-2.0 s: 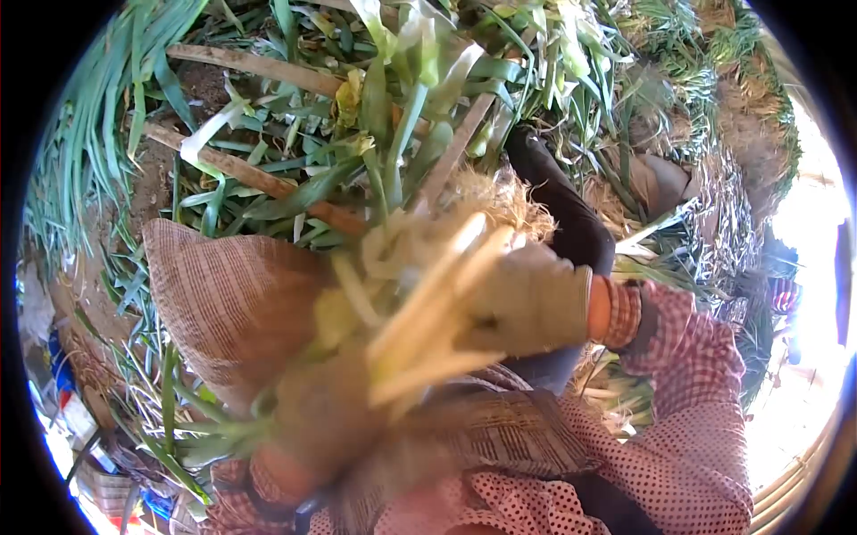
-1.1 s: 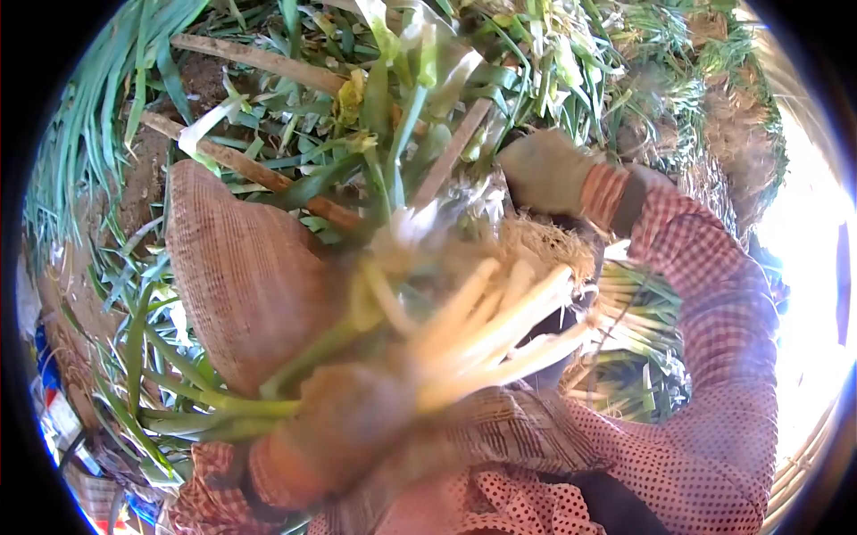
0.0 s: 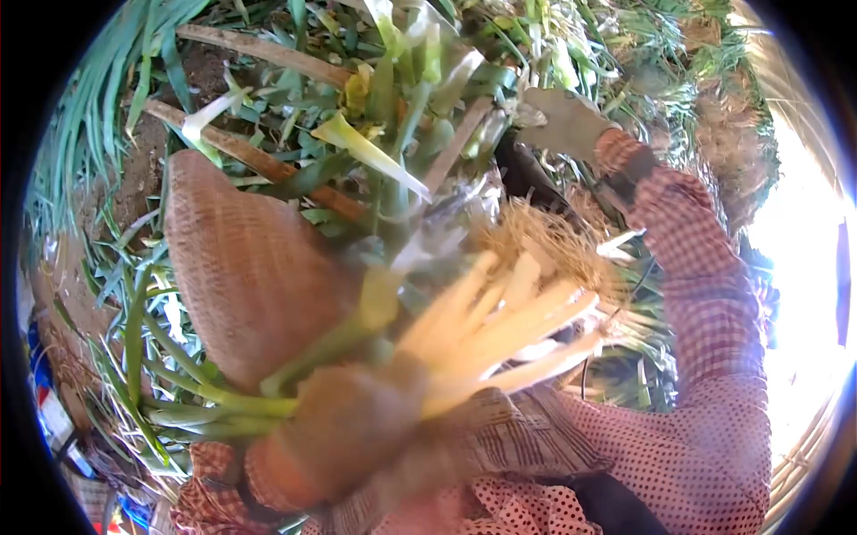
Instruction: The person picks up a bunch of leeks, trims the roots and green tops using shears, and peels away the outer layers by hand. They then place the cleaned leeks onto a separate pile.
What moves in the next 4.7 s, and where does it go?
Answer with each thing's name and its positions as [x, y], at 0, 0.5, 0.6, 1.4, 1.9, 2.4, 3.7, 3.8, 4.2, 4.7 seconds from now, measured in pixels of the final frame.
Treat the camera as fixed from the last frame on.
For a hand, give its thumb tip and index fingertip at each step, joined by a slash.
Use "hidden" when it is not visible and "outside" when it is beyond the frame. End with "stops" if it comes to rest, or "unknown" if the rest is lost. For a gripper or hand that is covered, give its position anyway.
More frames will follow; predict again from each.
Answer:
bunch of peeled leeks: [402, 374] [410, 369] [412, 372] [402, 367] [407, 364] [400, 362] [294, 363] [294, 365] [305, 358] [314, 363]
left hand: [396, 392]/[393, 380] [398, 389]/[397, 372] [401, 389]/[401, 372] [397, 391]/[386, 374] [400, 384]/[394, 369] [395, 398]/[386, 359] [253, 363]/[240, 344] [253, 364]/[240, 346] [270, 367]/[253, 349] [285, 378]/[272, 342]
right hand: [515, 138]/[528, 128] [542, 234]/[548, 227] [525, 257]/[533, 245] [501, 180]/[513, 183] [523, 265]/[511, 254] [541, 186]/[541, 181] [486, 206]/[489, 183] [444, 261]/[448, 227] [470, 175]/[478, 167] [403, 200]/[415, 186]

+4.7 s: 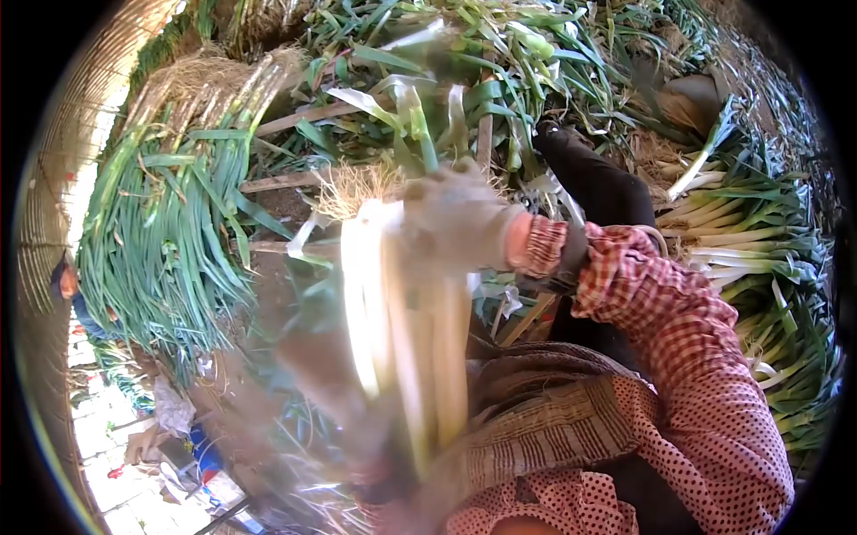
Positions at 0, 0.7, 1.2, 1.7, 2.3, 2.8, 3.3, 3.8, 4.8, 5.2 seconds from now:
bunch of peeled leeks: [415, 374] [418, 379] [415, 374] [501, 361] [453, 413] [436, 415] [504, 195] [524, 173] [478, 171] [465, 156]
left hand: [391, 387]/[382, 367] [400, 391]/[394, 370] [394, 388]/[383, 372] [498, 404]/[470, 349] outside [313, 415]/[310, 400] [410, 254]/[406, 247] [486, 138]/[493, 128] [405, 167]/[412, 151] [295, 38]/[256, 31]
right hand: [414, 244]/[426, 229] [432, 269]/[483, 271] [501, 191]/[511, 172] [645, 133]/[586, 124] [576, 396]/[537, 367] [611, 397]/[561, 392] [596, 274]/[554, 230] [614, 254]/[561, 213] [584, 265]/[543, 228] [578, 264]/[540, 228]

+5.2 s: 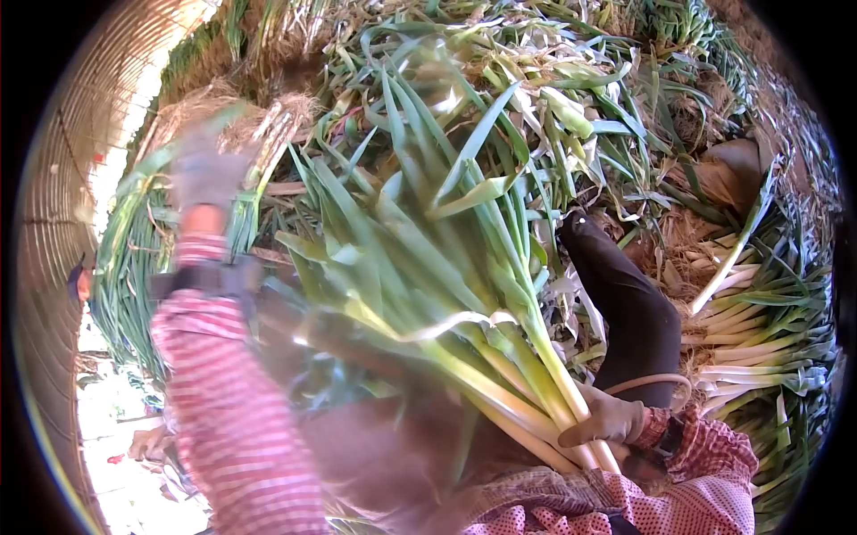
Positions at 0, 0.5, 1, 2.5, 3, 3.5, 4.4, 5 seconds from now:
bunch of peeled leeks: [469, 301] [468, 298] [464, 329] hidden hidden hidden hidden hidden
left hand: [270, 146]/[229, 126] [316, 87]/[307, 82] [390, 321]/[365, 300] unknown
right hand: [558, 446]/[535, 388] [566, 439]/[539, 382] [562, 447]/[537, 396] [785, 467]/[814, 407] [744, 402]/[768, 405] [437, 378]/[416, 321] [361, 289]/[362, 259] [350, 285]/[359, 270]

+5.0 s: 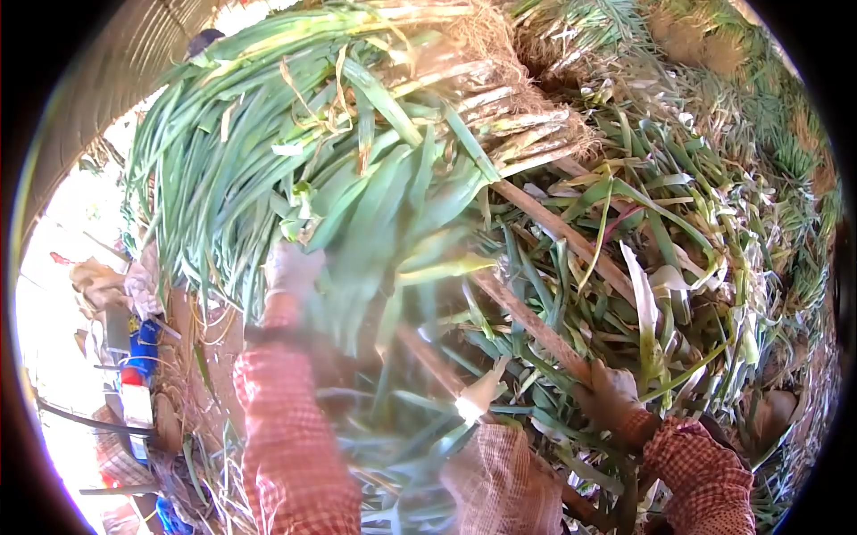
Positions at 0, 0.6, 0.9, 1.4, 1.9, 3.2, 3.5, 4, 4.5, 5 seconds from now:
bunch of unpeeled leeks: [388, 194] [407, 258] [458, 325] [468, 301] [492, 326] [538, 327] [532, 316] [544, 376] [538, 364] [538, 364]
left hand: [321, 252]/[295, 254] [475, 383]/[438, 382] [528, 485]/[489, 464] [415, 259]/[356, 239] [470, 300]/[463, 293] [617, 415]/[601, 384] [607, 434]/[611, 403] [637, 504]/[656, 467] outside outside
right hand: [579, 388]/[594, 378] [584, 385]/[595, 377] [583, 392]/[589, 379] [566, 286]/[551, 286] [558, 330]/[557, 311] [641, 518]/[644, 514] outside outside unknown

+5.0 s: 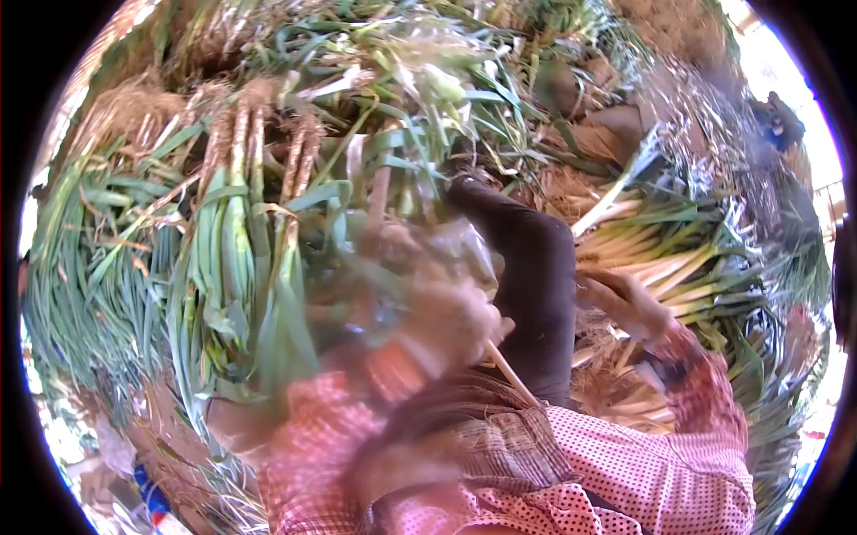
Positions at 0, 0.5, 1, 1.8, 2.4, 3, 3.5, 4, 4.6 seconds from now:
hand tool with tan hose: [489, 348] [464, 236] [403, 296] [394, 224] [323, 257] [353, 226] [346, 247] [337, 188] [290, 186]
single leek: hidden [262, 250] [323, 238] [339, 217] [323, 187] stops
single leek: hidden hidden hidden [264, 199] [275, 231] [311, 238] [279, 236] [317, 228] [298, 216]
left hand: [503, 324]/[475, 323] [401, 307]/[397, 291] [334, 246]/[316, 243] [343, 229]/[350, 231] [295, 257]/[276, 259] [326, 274]/[331, 266] [296, 267]/[310, 261] [346, 288]/[333, 274] [275, 203]/[260, 204]
right hand: [584, 304]/[574, 286] [451, 273]/[437, 229] [406, 325]/[396, 264] [387, 252]/[384, 207] [335, 274]/[317, 239] [358, 249]/[351, 206] [358, 279]/[345, 232] [337, 206]/[337, 171] [304, 213]/[296, 187]

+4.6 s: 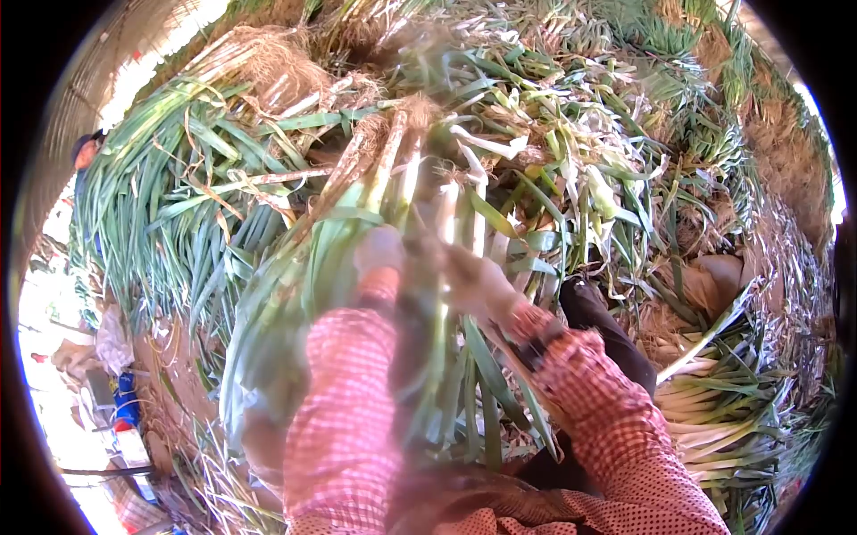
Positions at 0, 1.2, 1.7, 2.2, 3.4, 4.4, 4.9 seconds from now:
hand tool with tan hose: [449, 267] [468, 334] [454, 249] [499, 275] [424, 250] [463, 258] [470, 306]
single leek: [399, 227] [406, 256] [400, 258] [443, 288] stops
single leek: hidden hidden [372, 212] [372, 212] [376, 228] [398, 264] [427, 270]
single leek: hidden hidden hidden hidden hidden [357, 215] [360, 232]
left hand: [408, 256]/[390, 247] [404, 272]/[409, 268] [397, 281]/[400, 277] [437, 326]/[418, 309] [387, 254]/[370, 242] [396, 301]/[386, 284] [406, 279]/[380, 273]
right hand: [444, 292]/[443, 257] [459, 351]/[466, 300] [437, 257]/[449, 227] [487, 289]/[501, 245] [416, 284]/[416, 241] [454, 269]/[459, 241] [464, 328]/[463, 270]

